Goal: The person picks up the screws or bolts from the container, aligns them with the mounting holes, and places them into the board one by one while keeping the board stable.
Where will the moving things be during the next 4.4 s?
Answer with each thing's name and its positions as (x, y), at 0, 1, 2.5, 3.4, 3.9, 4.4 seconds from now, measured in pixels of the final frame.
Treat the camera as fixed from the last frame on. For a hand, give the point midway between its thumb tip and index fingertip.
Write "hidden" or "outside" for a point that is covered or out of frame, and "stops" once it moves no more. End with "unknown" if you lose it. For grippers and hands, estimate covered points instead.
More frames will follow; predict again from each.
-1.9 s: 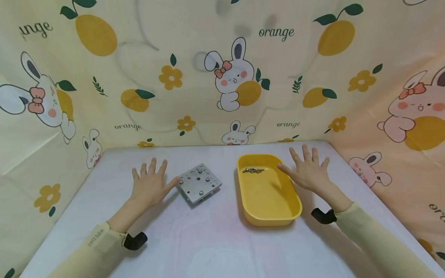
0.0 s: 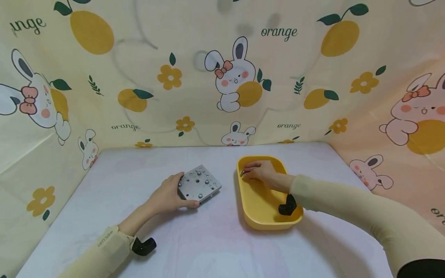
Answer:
small metal screw: hidden (243, 182) (202, 170) (195, 181) stops
right hand: (248, 171) (246, 180) (208, 168) (200, 178) (199, 179) (219, 150)

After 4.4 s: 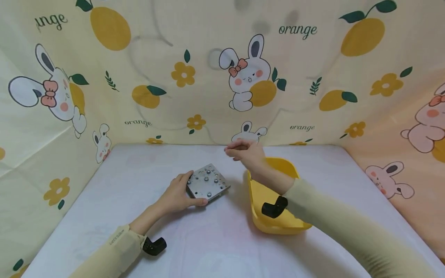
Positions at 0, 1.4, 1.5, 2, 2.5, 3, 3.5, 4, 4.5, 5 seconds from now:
small metal screw: hidden hidden hidden (252, 178) (252, 179) (251, 176) (252, 162) (206, 183) (197, 188) (195, 190)
right hand: (230, 150) (255, 177) (255, 177) (255, 177) (255, 180) (257, 176) (257, 161) (212, 179) (201, 186) (199, 188)

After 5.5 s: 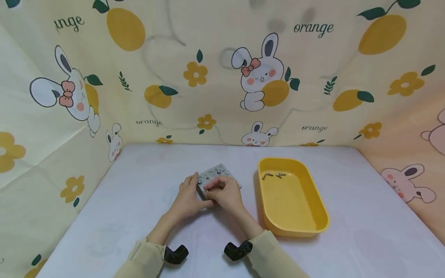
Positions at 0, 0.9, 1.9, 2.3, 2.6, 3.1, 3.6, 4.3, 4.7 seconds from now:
right hand: (210, 191) (212, 189) (285, 155) (277, 162) (273, 166) (272, 171) (268, 177) stops

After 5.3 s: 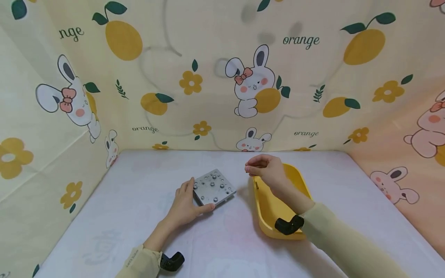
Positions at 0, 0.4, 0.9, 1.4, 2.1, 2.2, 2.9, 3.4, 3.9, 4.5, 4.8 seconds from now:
small metal screw: (246, 168) (206, 178) (201, 180) (201, 181) (201, 182) stops
right hand: (250, 166) (213, 175) (205, 176) (206, 179) (206, 181) (205, 182) (210, 182) (244, 161) (268, 167) (261, 183) (260, 184)

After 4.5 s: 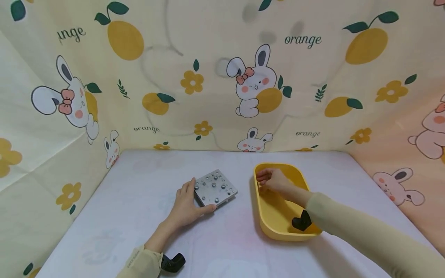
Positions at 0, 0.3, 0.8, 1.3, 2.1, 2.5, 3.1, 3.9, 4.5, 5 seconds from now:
small metal screw: (260, 186) (259, 186) (258, 181) (262, 159) (210, 174) (206, 176) (207, 178) stops
right hand: (262, 183) (262, 185) (261, 181) (265, 158) (212, 169) (208, 172) (211, 174) (270, 157) (274, 174) (263, 183)

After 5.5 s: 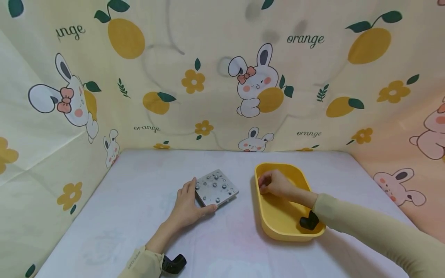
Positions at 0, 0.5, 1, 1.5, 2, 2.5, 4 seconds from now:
small metal screw: (261, 188) (261, 187) (260, 172) (220, 173) (196, 182) stops
right hand: (263, 189) (263, 189) (263, 171) (223, 171) (200, 179) stops

